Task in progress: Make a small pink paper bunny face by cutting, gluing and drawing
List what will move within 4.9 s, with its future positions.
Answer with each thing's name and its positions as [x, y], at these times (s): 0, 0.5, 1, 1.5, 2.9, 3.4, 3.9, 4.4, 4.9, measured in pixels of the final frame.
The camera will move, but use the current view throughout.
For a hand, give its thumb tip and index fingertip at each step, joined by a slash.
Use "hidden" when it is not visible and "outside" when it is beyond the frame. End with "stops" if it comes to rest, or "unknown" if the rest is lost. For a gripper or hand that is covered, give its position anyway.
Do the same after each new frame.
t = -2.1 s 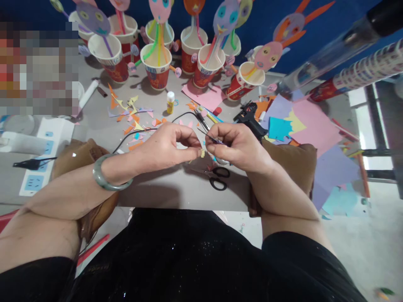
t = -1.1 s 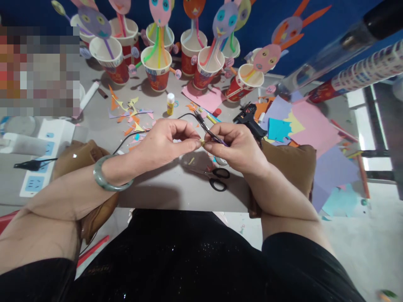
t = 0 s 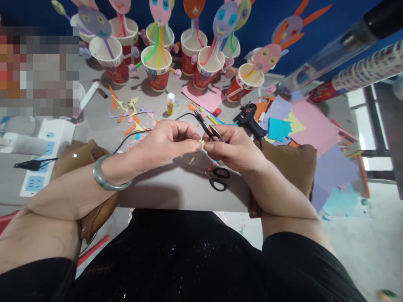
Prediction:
purple thread snips with black blades: [211, 132] [211, 131] [211, 132] [229, 133] [225, 147] stops
right hand: [200, 147]/[206, 145] [200, 147]/[207, 144] [201, 148]/[207, 144] [222, 144]/[220, 139] [212, 155]/[219, 158] stops

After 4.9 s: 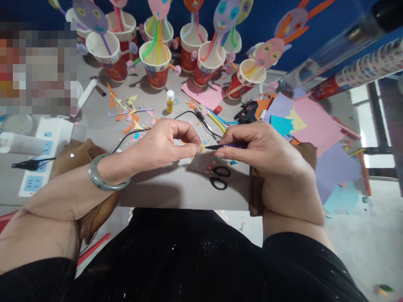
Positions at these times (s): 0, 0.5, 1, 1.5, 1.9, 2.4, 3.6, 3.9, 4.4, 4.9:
purple thread snips with black blades: [225, 146] [228, 138] [216, 141] [218, 130] [215, 136] [213, 134] [213, 135] [213, 134] [216, 134] [214, 137]
right hand: [210, 155]/[222, 157] [206, 147]/[217, 143] [197, 149]/[208, 146] [203, 139]/[211, 142] [198, 148]/[210, 145] [201, 145]/[210, 144] [198, 146]/[209, 145] stops

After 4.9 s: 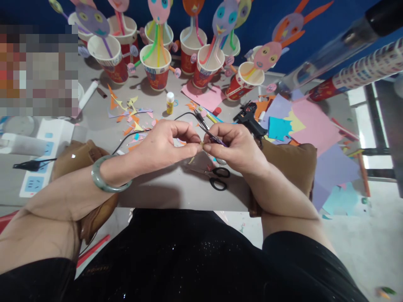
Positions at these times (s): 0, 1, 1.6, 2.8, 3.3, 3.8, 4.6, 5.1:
purple thread snips with black blades: [213, 138] [230, 142] [224, 145] [224, 143] [225, 143] [225, 143] [216, 137] [214, 136]
right hand: [196, 148]/[208, 146] [218, 151]/[221, 151] [211, 153]/[221, 155] [206, 151]/[221, 153] [206, 151]/[222, 153] [207, 150]/[222, 152] [198, 145]/[207, 144] [199, 146]/[210, 146]

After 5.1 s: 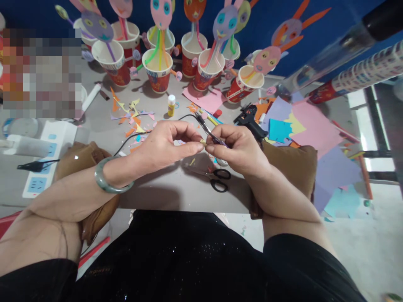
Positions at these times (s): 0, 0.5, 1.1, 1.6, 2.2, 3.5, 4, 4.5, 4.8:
purple thread snips with black blades: [215, 138] [215, 136] [227, 127] [232, 130] [228, 143] [225, 148] stops
tiny yellow paper piece: [204, 144] [202, 143] [201, 139] [201, 140] [202, 144] [202, 151] stops
left hand: [201, 146]/[201, 145] [200, 143]/[199, 146] [200, 140]/[197, 142] [202, 140]/[199, 143] [201, 145]/[198, 147] [198, 150]/[199, 154] stops
right hand: [200, 148]/[211, 148] [202, 146]/[211, 146] [211, 135]/[217, 136] [209, 144]/[214, 137] [218, 145]/[225, 154] [213, 150]/[221, 159] stops

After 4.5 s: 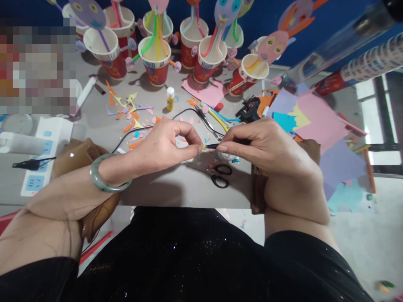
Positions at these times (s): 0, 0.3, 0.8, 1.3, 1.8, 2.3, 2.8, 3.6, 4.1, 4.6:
purple thread snips with black blades: [225, 144] [226, 144] [225, 143] [180, 180] [180, 186] stops
tiny yellow paper piece: [202, 148] [202, 148] [203, 148] [190, 119] [195, 125] [196, 123] [184, 140] stops
left hand: [198, 147]/[198, 150] [199, 147]/[199, 151] [197, 146]/[198, 150] [188, 119]/[188, 122] [194, 123]/[193, 126] [193, 123]/[193, 120] [167, 137]/[167, 142] [172, 152]/[183, 144] stops
right hand: [214, 147]/[222, 155] [214, 147]/[223, 155] [216, 145]/[224, 152] [180, 189]/[175, 182] [192, 131]/[199, 124] [192, 125]/[201, 127] [183, 139]/[190, 141] [187, 140]/[191, 142] [187, 141]/[191, 142] [198, 141]/[197, 143]

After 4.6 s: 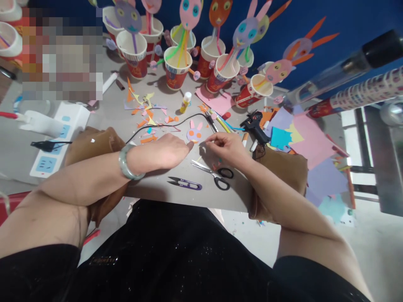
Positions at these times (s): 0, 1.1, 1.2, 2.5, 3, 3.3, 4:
left hand: [180, 149]/[189, 146] [174, 152]/[192, 144] [174, 154]/[193, 145] [192, 135]/[190, 139] [192, 134]/[190, 136] [187, 135]/[187, 136] [185, 133]/[187, 137]
right hand: [207, 143]/[205, 146] [205, 143]/[203, 146] [205, 144]/[202, 147] [200, 140]/[196, 140] [198, 141]/[195, 140] stops

